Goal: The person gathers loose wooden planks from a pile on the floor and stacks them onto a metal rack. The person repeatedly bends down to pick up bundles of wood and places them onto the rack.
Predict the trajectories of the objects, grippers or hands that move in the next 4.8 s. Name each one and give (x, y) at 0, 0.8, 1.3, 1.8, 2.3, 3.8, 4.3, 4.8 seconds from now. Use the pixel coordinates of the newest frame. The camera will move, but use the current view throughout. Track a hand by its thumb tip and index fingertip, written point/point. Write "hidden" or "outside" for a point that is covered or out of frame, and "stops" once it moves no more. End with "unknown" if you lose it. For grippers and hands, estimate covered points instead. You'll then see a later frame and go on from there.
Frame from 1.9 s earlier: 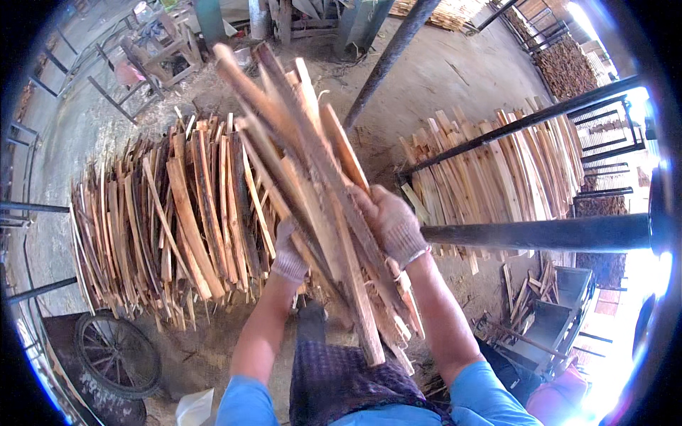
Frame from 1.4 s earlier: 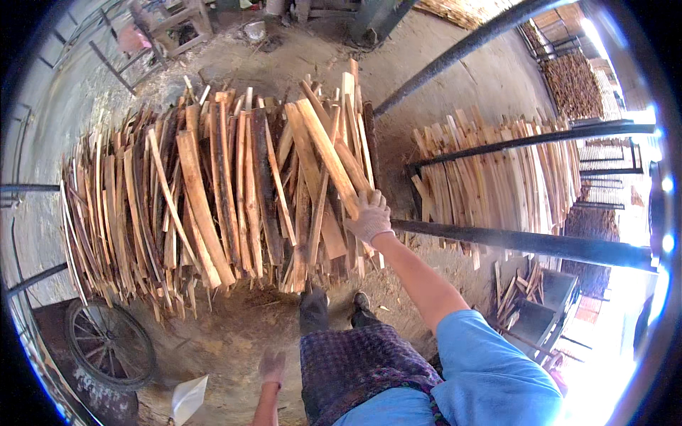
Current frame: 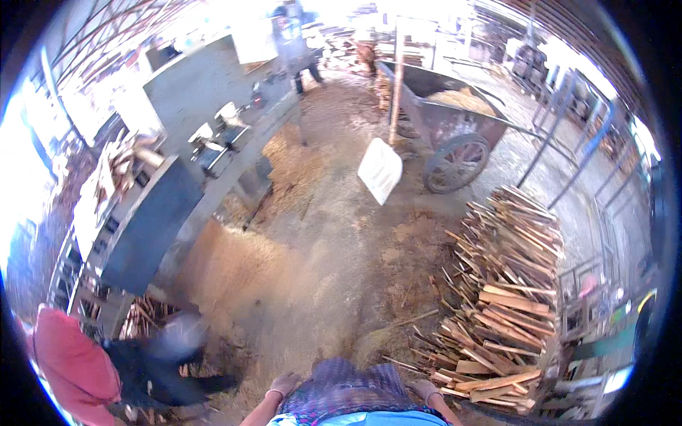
left hand: (298, 377)/(297, 374) outside outside outside outside unknown
right hand: (410, 387)/(405, 385) (344, 328)/(349, 324) (349, 350)/(350, 350) (264, 386)/(269, 377) outside/(194, 422) unknown

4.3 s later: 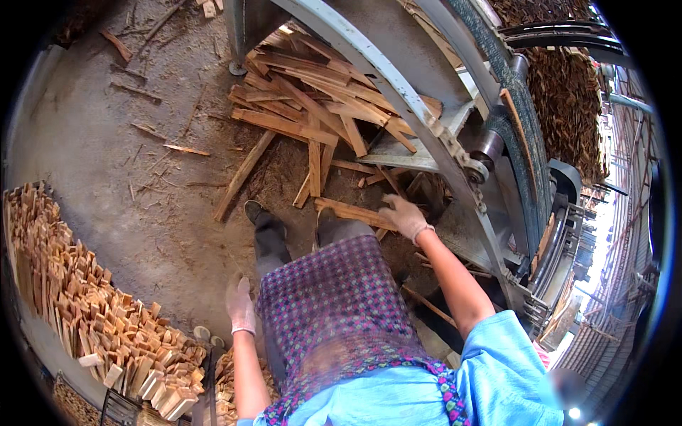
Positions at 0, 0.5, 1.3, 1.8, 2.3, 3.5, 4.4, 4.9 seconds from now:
small bunch of pale planks: (336, 91) (336, 91) (324, 126) (303, 154) (311, 158) (230, 171) (236, 177) (236, 177)
thin pale wood strip: hidden hidden hidden hidden hidden (259, 156) (282, 167) (213, 193)
dark bark strip: hidden hidden hidden (356, 111) (356, 111) (356, 111) (305, 160) (220, 201)
left hand: (244, 280)/(244, 275) (325, 222)/(322, 221) (312, 129)/(326, 130) (309, 157)/(309, 158) (308, 167)/(310, 164) (268, 173)/(263, 177) (307, 184)/(314, 183) (223, 214)/(225, 216)
right hand: (383, 213)/(391, 201) (334, 100)/(338, 74) (312, 123)/(323, 116) (289, 131)/(295, 135) (297, 140)/(309, 146) (274, 180)/(278, 181) (321, 201)/(326, 198) (312, 223)/(320, 222)

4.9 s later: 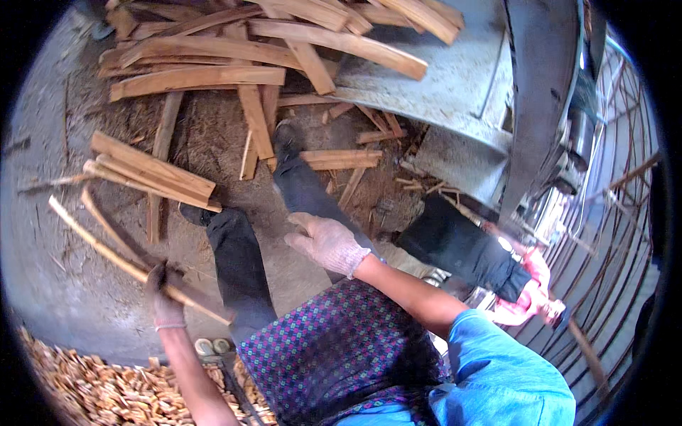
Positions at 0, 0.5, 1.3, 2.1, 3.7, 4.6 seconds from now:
thin pale wood strip: (128, 266) (113, 305) (80, 293) (92, 258) stops
dark bark strip: (144, 259) (141, 309) (97, 302) (92, 261) stops
wide tan plank: hidden hidden (196, 80) (158, 137) (132, 162) (132, 162)
wide brown plank: hidden hidden (211, 49) (165, 115) (145, 144) (145, 144)
left hand: (158, 265)/(162, 260) (158, 315)/(157, 314) (107, 303)/(106, 304) (204, 211)/(199, 206) (251, 251)/(228, 227) (185, 188)/(184, 184)
right hand: (290, 241)/(297, 223) (323, 256)/(325, 248) (275, 171)/(286, 145) (214, 155)/(224, 139) (229, 68)/(236, 41) (197, 192)/(205, 170)

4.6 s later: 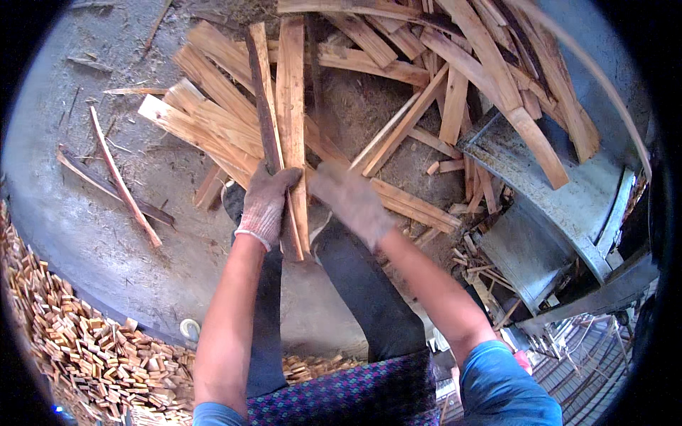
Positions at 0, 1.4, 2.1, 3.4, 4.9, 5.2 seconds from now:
narrow tan plank: (291, 122) (281, 92) stops
thin bark-edged strips: (272, 138) (115, 218) (115, 216) (115, 216) (115, 216) hidden
bunch of long bark-edged slats: hidden (336, 0) (321, 83) (282, 124) (118, 255) (135, 201)
short pale slat: hidden hidden hidden hidden (145, 292) (134, 227)
pale grained plank: hidden hidden hidden (420, 42) (351, 128) (240, 94)
left hand: (296, 172)/(289, 164) (158, 256)/(138, 241) (353, 115)/(345, 117) (322, 191)/(319, 183) (140, 263)/(138, 262) (180, 230)/(158, 221)
right hand: (311, 184)/(324, 162) (416, 81)/(434, 50) (460, 58)/(474, 40) outside (398, 145)/(395, 119) (280, 141)/(296, 117)

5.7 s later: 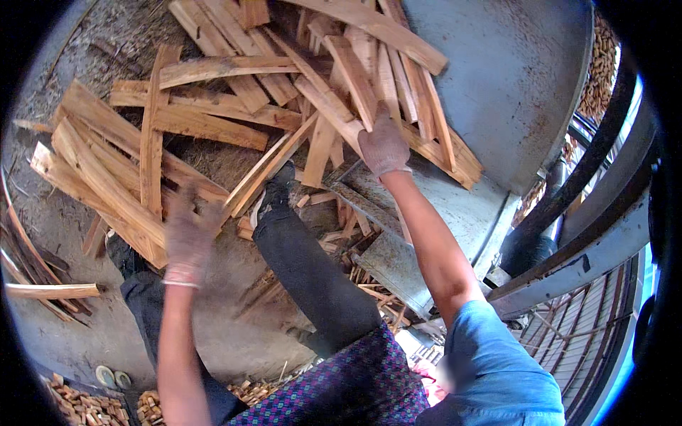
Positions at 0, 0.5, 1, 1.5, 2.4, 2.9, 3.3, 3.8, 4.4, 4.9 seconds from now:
long tan plank: (373, 122) (239, 145) (321, 105) (328, 106) (247, 122) stops
bundle of flat planks: hidden (379, 91) (387, 103) (388, 119) (343, 157) (329, 230) (302, 288) (239, 263) (233, 298) (207, 346)
left hand: (214, 204)/(190, 184) (272, 161)/(269, 162) (338, 111)/(330, 119) (358, 114)/(346, 118) (358, 122)/(345, 128) (372, 299)/(359, 280) (374, 370)/(358, 345) (229, 297)/(241, 280) (265, 377)/(270, 351) outside/(266, 397)
right hand: (357, 129)/(381, 106) (384, 35)/(411, 22) (408, 64)/(403, 64) (423, 87)/(426, 88) (373, 113)/(342, 133) (374, 277)/(365, 276) (368, 359)/(371, 333) (248, 264)/(243, 276) (272, 366)/(297, 318) (276, 423)/(270, 382)

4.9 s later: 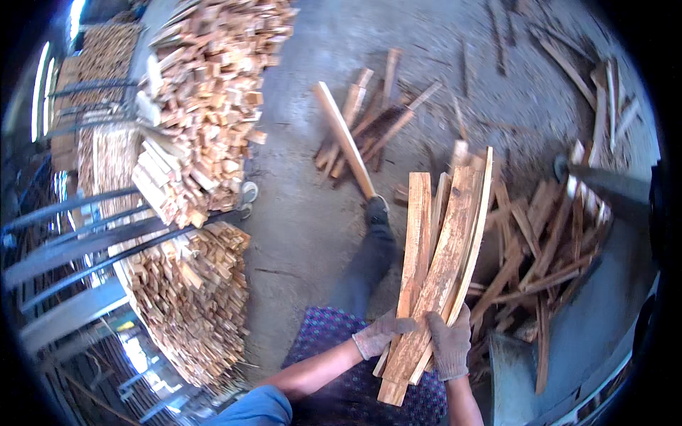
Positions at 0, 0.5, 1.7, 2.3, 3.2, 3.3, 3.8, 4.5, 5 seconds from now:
long tan plank: (510, 245) (510, 245) (510, 245) (510, 245) (493, 253) (494, 248) (496, 233) (485, 212) (485, 212)
bundle of flat planks: (437, 272) (141, 178) hidden hidden hidden hidden hidden hidden hidden
short rough plank: hidden hidden (312, 143) (395, 143) stops
weathered pale plank: (521, 213) (521, 213) (521, 213) (521, 213) (521, 213) (521, 213) (525, 227) (510, 222) (533, 224)
brown bark-edged slat: hidden hidden hidden hidden hidden hidden hidden (528, 226) (445, 197)
left hand: (418, 324)/(426, 312) (155, 220)/(172, 206) (179, 180)/(172, 175) (433, 274)/(431, 263) (499, 253)/(488, 246) (500, 246)/(490, 239) (502, 231)/(494, 225) (476, 237)/(474, 212) (456, 212)/(451, 210)
right hand: (433, 317)/(455, 304) (133, 208)/(154, 167) (307, 190)/(328, 170) (524, 279)/(523, 286) (540, 265)/(550, 261) (535, 267)/(543, 263) (530, 256)/(547, 251) (516, 249)/(527, 248) (500, 220)/(511, 221)

